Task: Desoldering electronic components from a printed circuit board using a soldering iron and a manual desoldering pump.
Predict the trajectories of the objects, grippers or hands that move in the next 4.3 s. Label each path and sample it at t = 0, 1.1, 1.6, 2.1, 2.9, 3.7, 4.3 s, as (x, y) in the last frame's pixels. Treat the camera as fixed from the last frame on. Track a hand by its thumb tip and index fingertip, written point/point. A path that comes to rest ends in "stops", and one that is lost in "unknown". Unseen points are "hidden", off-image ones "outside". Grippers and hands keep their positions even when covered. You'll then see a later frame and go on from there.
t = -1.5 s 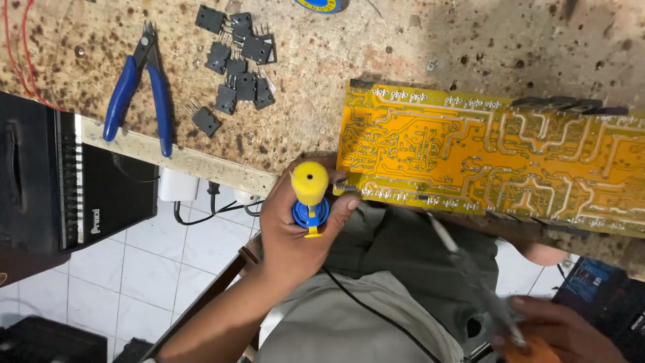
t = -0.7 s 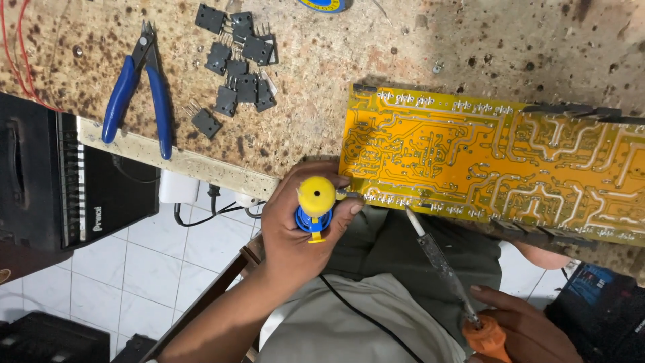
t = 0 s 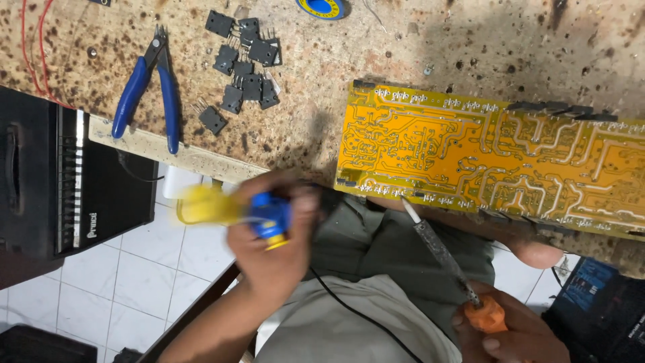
blue and yellow desoldering pump: (264, 215) (247, 246) (187, 345) (401, 356) (352, 353) (325, 219) (329, 214)
orange-handled soldering iron: (471, 295) (471, 290) (494, 298) (627, 316) outside (478, 316) (468, 297)
left hand: (309, 194)/(292, 178) outside/(253, 191) (307, 355)/(198, 261) outside/(381, 348) outside (360, 202)/(324, 180) (362, 198)/(332, 175)
right hand: (496, 347)/(473, 290) (511, 344)/(496, 348) (511, 331)/(508, 331) outside/(565, 345) outside outside/(485, 357) outside/(474, 339)

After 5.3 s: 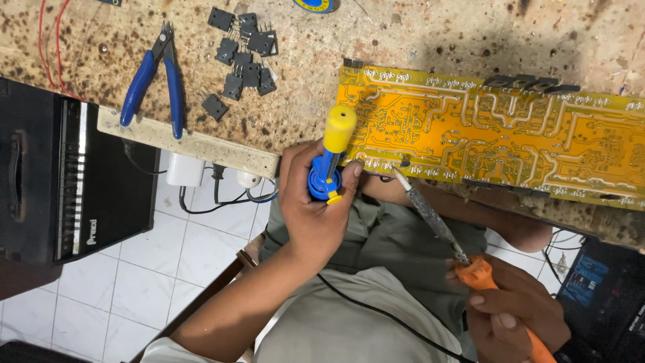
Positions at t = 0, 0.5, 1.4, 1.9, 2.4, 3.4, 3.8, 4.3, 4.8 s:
blue and yellow desoldering pump: (326, 179) (320, 180) (240, 155) (277, 147) (358, 308) (348, 333) (385, 287) (363, 224) (362, 218)
orange-handled soldering iron: (462, 257) (466, 260) (466, 256) (466, 263) outside outside (568, 301) (471, 272) (459, 272)
left hand: (354, 165)/(328, 146) (347, 166)/(323, 153) (210, 232)/(258, 115) (270, 202)/(291, 115) (374, 341)/(366, 306) (418, 353)/(408, 352) (395, 297)/(402, 270) (386, 220)/(384, 177) (386, 208)/(382, 179)
right hand: (503, 304)/(477, 301) (504, 301)/(483, 303) (507, 311)/(487, 303) (509, 316)/(484, 308) outside/(604, 323) outside (554, 326)/(531, 298) (495, 324)/(477, 312) (463, 313)/(455, 304)

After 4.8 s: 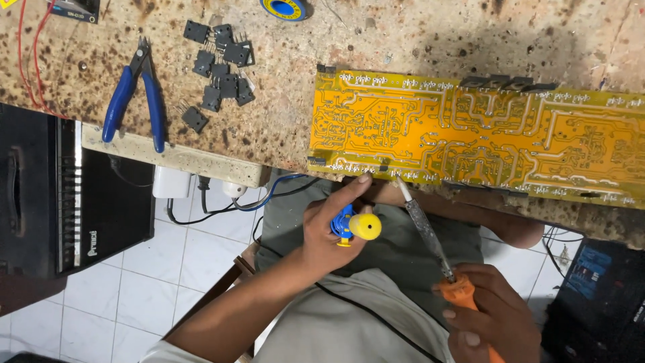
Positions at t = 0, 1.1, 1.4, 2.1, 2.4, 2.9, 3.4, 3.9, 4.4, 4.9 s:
blue and yellow desoldering pump: (346, 223) (242, 284) (264, 276) (214, 305) (345, 273) (380, 350) (382, 324) (347, 231) (338, 218) (328, 223)
orange-handled soldering iron: (447, 272) (460, 266) (458, 267) (468, 270) outside (450, 336) (445, 316) (465, 271) (465, 265) (467, 265)
left hand: (370, 212)/(364, 183) outside/(244, 253) outside/(261, 244) outside/(230, 249) (358, 306)/(353, 280) (364, 342)/(378, 323) (366, 331)/(389, 304) (359, 233)/(351, 174) (355, 218)/(349, 172) (348, 215)/(344, 175)
right hand: (452, 313)/(444, 305) (500, 320)/(477, 313) (498, 319)/(475, 313) (501, 322)/(473, 300) outside/(609, 321) outside outside (509, 329)/(476, 311) (512, 315)/(477, 309) (501, 309)/(492, 317)

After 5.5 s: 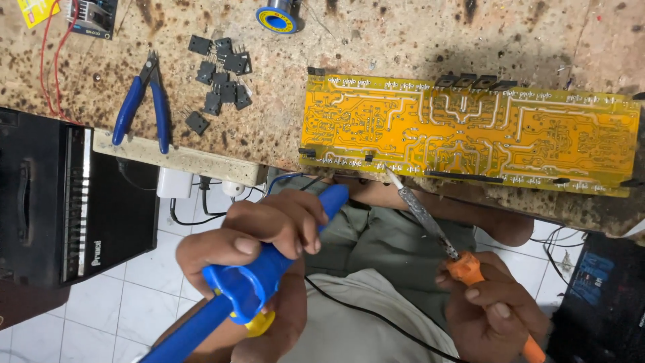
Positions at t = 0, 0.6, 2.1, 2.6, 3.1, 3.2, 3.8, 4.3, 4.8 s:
blue and yellow desoldering pump: (242, 290) (264, 270) (275, 264) (390, 321) (347, 322) (347, 317) (335, 251) (297, 228) (282, 231)
orange-handled soldering iron: (450, 252) (453, 257) (464, 318) (549, 289) (435, 312) (441, 304) (461, 263) (459, 262) (477, 274)
left hand: outside/(249, 258) (263, 358)/(267, 233) (326, 261)/(301, 250) (361, 318)/(379, 306) (420, 313)/(394, 323) (410, 314)/(399, 311) (355, 261)/(343, 228) (326, 247)/(308, 211) (307, 256)/(288, 213)
right hand: (495, 302)/(469, 297) (502, 304)/(472, 304) outside/(470, 350) (560, 354)/(518, 319) outside/(438, 336) outside/(450, 334) (488, 312)/(465, 297) (480, 309)/(473, 303) (499, 310)/(478, 293)

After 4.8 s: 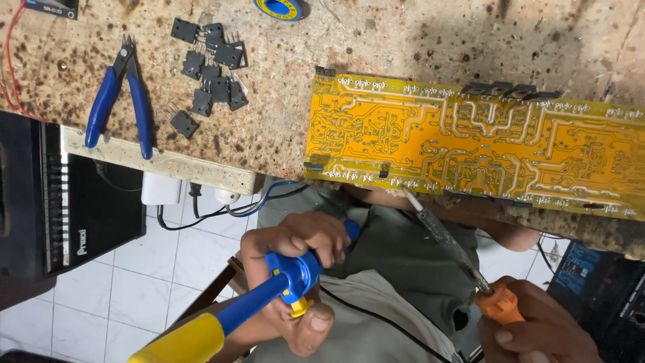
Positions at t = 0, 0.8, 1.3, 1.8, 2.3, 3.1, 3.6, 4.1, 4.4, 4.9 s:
blue and yellow desoldering pump: (289, 278) (262, 333) (278, 323) (215, 289) (386, 342) (383, 322) (337, 252) (336, 234) (332, 232) (256, 352)
orange-handled soldering iron: (484, 286) (503, 273) (506, 270) (516, 284) (574, 266) (499, 301) (469, 275) (468, 274) (466, 273) (472, 268)
left hand: (320, 312)/(295, 253) outside/(251, 310) outside/(263, 294) outside/(220, 240) outside/(381, 320) (376, 335)/(391, 303) (366, 244)/(350, 203) (357, 228)/(345, 185) (356, 223)/(344, 184) outside/(254, 329)
right hand: (505, 326)/(484, 305) (585, 339)/(539, 333) (583, 333)/(536, 328) (572, 358)/(550, 346) (581, 328)/(554, 294) outside/(494, 312) (520, 334)/(490, 315) (491, 314)/(487, 322) (511, 321)/(488, 320) (480, 289)/(526, 341)

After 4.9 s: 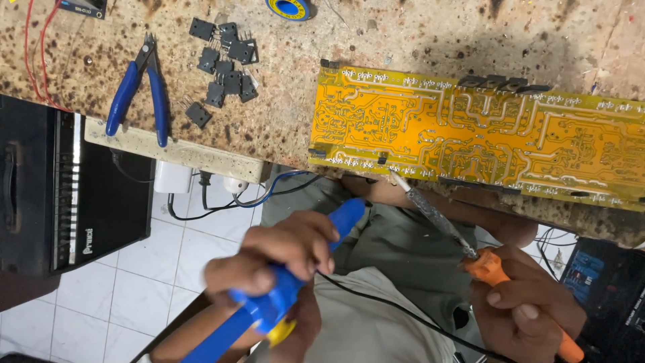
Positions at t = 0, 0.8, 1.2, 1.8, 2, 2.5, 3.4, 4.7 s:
blue and yellow desoldering pump: (267, 300) (259, 279) (274, 280) (366, 293) (395, 327) (379, 327) (359, 286) (236, 275)
orange-handled soldering iron: (470, 252) (470, 252) (471, 253) (623, 292) (559, 280) (466, 306) (496, 288) (507, 216)
left hand: (293, 359)/(265, 280) outside/(251, 261) (287, 327)/(270, 248) (369, 312)/(386, 267) (384, 351)/(418, 287) (364, 315)/(373, 300) (386, 284)/(380, 263) (288, 297)/(237, 256)
right hand: (478, 275)/(520, 317) (522, 298)/(496, 299) (520, 307)/(493, 298) outside/(616, 313) (570, 342)/(517, 320) outside/(449, 324) (517, 319)/(505, 305) (595, 252)/(589, 296)

